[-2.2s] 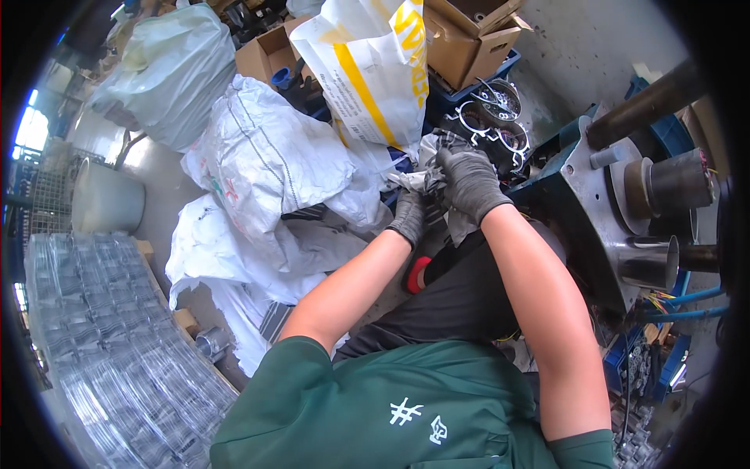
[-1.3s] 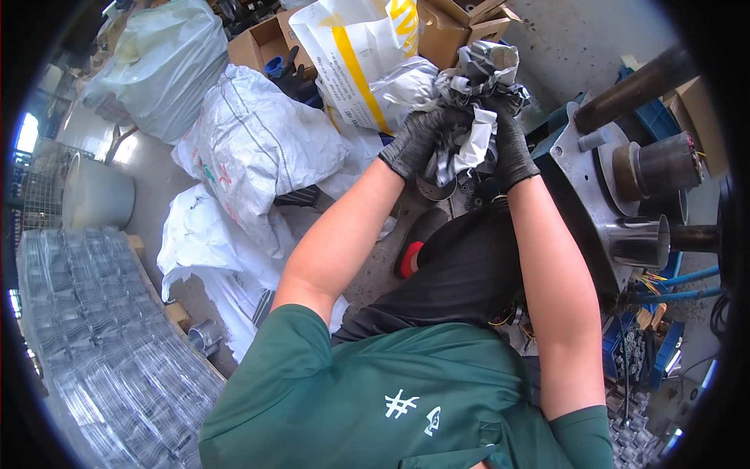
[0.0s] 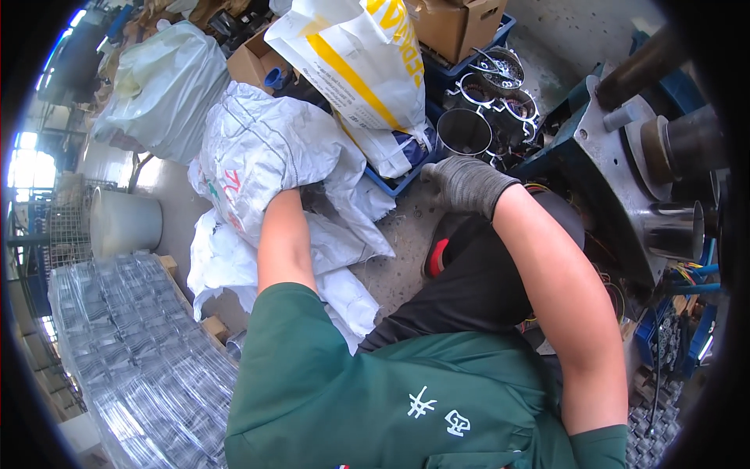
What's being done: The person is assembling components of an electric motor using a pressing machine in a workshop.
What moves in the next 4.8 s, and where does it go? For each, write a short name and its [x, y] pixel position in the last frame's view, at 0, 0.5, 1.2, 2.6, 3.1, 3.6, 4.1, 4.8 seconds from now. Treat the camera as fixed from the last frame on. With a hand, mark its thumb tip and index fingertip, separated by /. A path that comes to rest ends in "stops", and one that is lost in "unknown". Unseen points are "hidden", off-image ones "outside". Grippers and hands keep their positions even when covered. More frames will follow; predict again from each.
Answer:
striped grey wrapping paper: hidden hidden hidden hidden [251, 309] [358, 241] [427, 178] [422, 174]
shiny steel motor sleeve: hidden hidden hidden hidden [251, 308] [358, 242] [431, 181] [424, 177]
plain white woven sack: [246, 272] [246, 272] [274, 305] [279, 297] [276, 299] [272, 317] stops
left hand: [303, 128]/[307, 134] [319, 268]/[326, 274] [246, 258]/[247, 253] [279, 251]/[273, 240] [250, 293]/[247, 279] [330, 258]/[336, 222] [422, 219]/[412, 169] [401, 224]/[402, 189]
right hand: [433, 201]/[430, 180] [422, 187]/[414, 170] [408, 188]/[402, 169] [440, 185]/[440, 172] [416, 181]/[411, 158] [411, 169]/[432, 167] [450, 144]/[446, 123] [457, 127]/[446, 115]

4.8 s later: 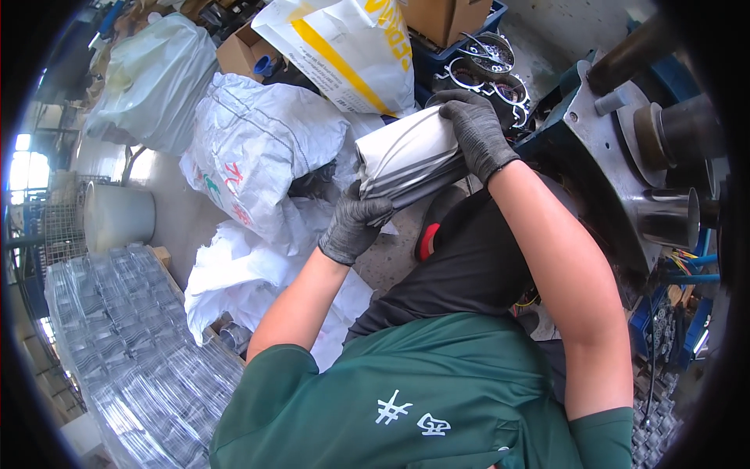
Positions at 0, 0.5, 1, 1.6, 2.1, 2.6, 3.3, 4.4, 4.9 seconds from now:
striped grey wrapping paper: [409, 156] [367, 157] [414, 182] [398, 139] [443, 157] [423, 166] [442, 193] [433, 163] [388, 132]
striped grey wrapping paper: [301, 307] [301, 307] hidden hidden [295, 311] [310, 263] [354, 147] [338, 147] [375, 146]
shiny steel motor sleeve: [410, 158] [384, 184] [414, 190] [407, 195] stops
shiny steel motor sleeve: [301, 307] [301, 307] hidden hidden [294, 311] [310, 269] [359, 150] [369, 161] [373, 155]
left hand: [387, 206]/[389, 172] [360, 169]/[352, 138] [402, 203]/[413, 188] [416, 157]/[413, 127] [316, 294]/[314, 291] [310, 309]/[309, 298] [366, 184]/[351, 150] [326, 157]/[321, 151] [380, 166]/[366, 135]
right hand: [444, 110]/[433, 98] [400, 181]/[378, 169] [427, 133]/[421, 122] [395, 143]/[398, 109] [423, 87]/[416, 78] [411, 93]/[399, 84] [411, 125]/[405, 129] [395, 111]/[389, 114] [399, 169]/[378, 139]

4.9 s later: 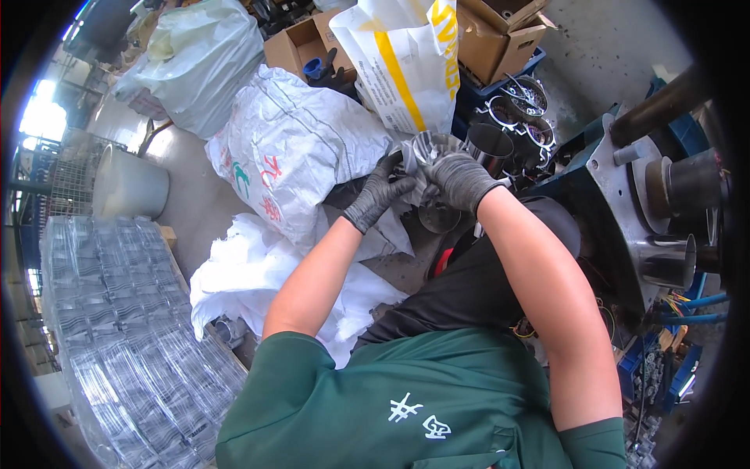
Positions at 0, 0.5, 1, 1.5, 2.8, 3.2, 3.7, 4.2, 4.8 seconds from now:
striped grey wrapping paper: [431, 155] [412, 153] [328, 182] hidden hidden hidden hidden hidden hidden
striped grey wrapping paper: [410, 166] [396, 150] [325, 185] hidden hidden hidden hidden hidden hidden
shiny steel motor sleeve: [487, 148] [482, 165] [476, 182] [477, 168] hidden hidden hidden hidden hidden
shiny steel motor sleeve: [412, 174] [429, 177] stops
shiny steel motor sleeve: [666, 260] [666, 260] [666, 260] [666, 260] [666, 260] [671, 258] [681, 252] hidden hidden
press control lever with ball knob: hidden hidden hidden hidden [648, 400] [670, 382] [673, 386] [673, 385] [670, 397]
left hand: [417, 185]/[407, 154] [387, 154]/[393, 138] [328, 170]/[330, 167] [318, 148]/[316, 145] [584, 173]/[590, 127] [658, 266]/[685, 240] [664, 268]/[672, 253] unknown
right hand: [435, 191]/[421, 160] [432, 154]/[434, 118] [465, 143]/[464, 128] [489, 150]/[486, 137] [633, 432]/[644, 434] unknown

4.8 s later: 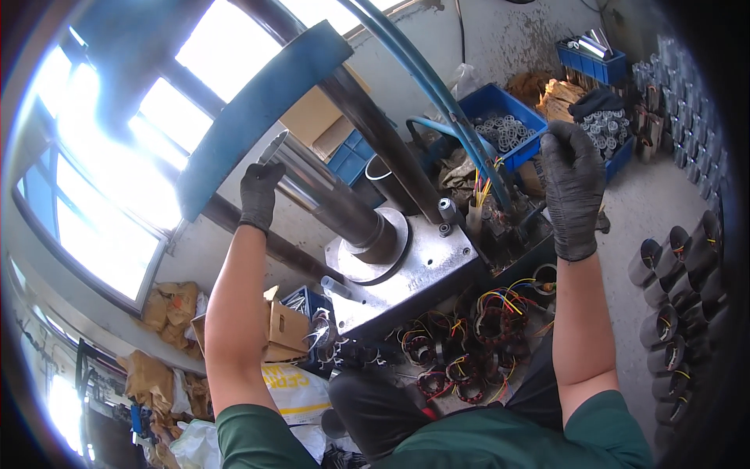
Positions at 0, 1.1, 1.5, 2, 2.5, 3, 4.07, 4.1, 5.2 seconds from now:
cylindrical steel press fixture: [375, 242] [375, 242] [375, 242] [378, 241] [386, 237] [391, 232] stops
press control lever with ball knob: [536, 211] [530, 220] [532, 220] [535, 245] [554, 272] [548, 273] [539, 268] stops
left hand: [282, 168]/[275, 171] [283, 160]/[277, 167] [287, 157]/[279, 162] [352, 237]/[331, 226] [384, 263]/[367, 247] [384, 254]/[361, 240] [378, 254]/[359, 240] [379, 254]/[359, 240] [382, 255]/[365, 240]
right hand: [547, 137]/[548, 127] [535, 161]/[539, 159] [538, 164]/[543, 166] [585, 266]/[573, 258] [593, 340]/[589, 333] [577, 341]/[588, 333] [579, 323]/[588, 319] [579, 318]/[585, 314] [575, 335]/[586, 329]

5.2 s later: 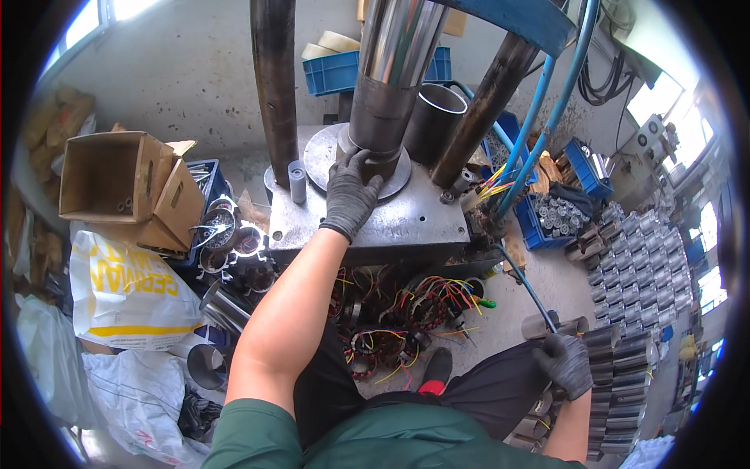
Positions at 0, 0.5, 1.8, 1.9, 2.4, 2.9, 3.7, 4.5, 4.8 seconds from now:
right hand: [539, 353]/[546, 351] [543, 345]/[550, 344] [551, 350]/[549, 341] [555, 343]/[552, 333] [555, 347]/[550, 337] [554, 345]/[551, 336] [557, 344]/[551, 334] [562, 337]/[554, 328] [572, 321]/[564, 310]

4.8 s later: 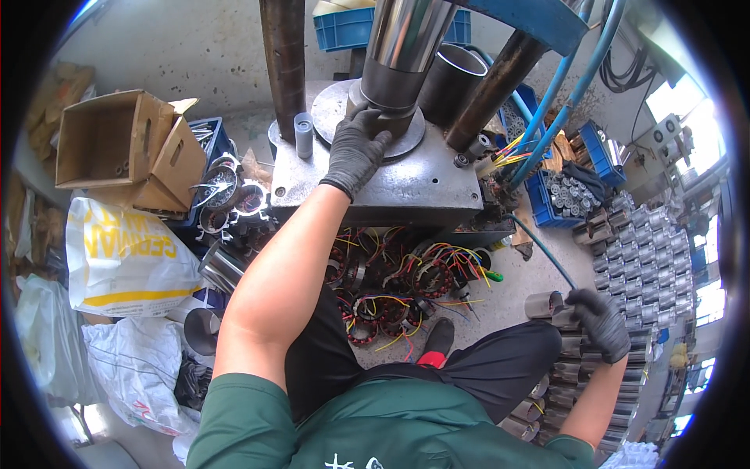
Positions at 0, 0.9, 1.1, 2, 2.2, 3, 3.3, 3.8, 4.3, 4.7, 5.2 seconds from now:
shiny steel motor sleeve: [409, 35] [409, 35] [409, 35] [409, 35] [409, 35] [406, 28] [400, 44] [432, 186] [418, 206] [427, 227] [555, 292]
wound motor stator core: [391, 86] [391, 86] [391, 86] [391, 86] [391, 86] [389, 89] [384, 89] [405, 141] [402, 166] [407, 193] [532, 273]
cylindrical steel press fixture: [384, 118] [377, 119] [377, 119] [377, 119] [377, 119] [377, 119] [373, 118] [406, 124] [403, 138] [405, 148] [405, 160]
press control lever with ball knob: [546, 252] [573, 205] [574, 207] [572, 207] [572, 212] hidden hidden [572, 263] stops
left hand: [384, 133]/[376, 115] [428, 243]/[442, 205] [422, 210]/[417, 171] [467, 245]/[480, 213] [470, 260]/[488, 236] [456, 154]/[450, 156] [389, 113]/[400, 113] [388, 130]/[389, 128] [418, 117]/[416, 120] [431, 112]/[409, 115] [423, 111]/[405, 107]
right hand: [582, 305]/[574, 293] [617, 150]/[631, 138] [618, 147]/[628, 138] [616, 156]/[617, 157] [625, 170]/[625, 170] outside [392, 21]/[402, 22] [440, 239]/[439, 206] [463, 239]/[458, 235] [480, 269]/[468, 269] [548, 300]/[549, 296]

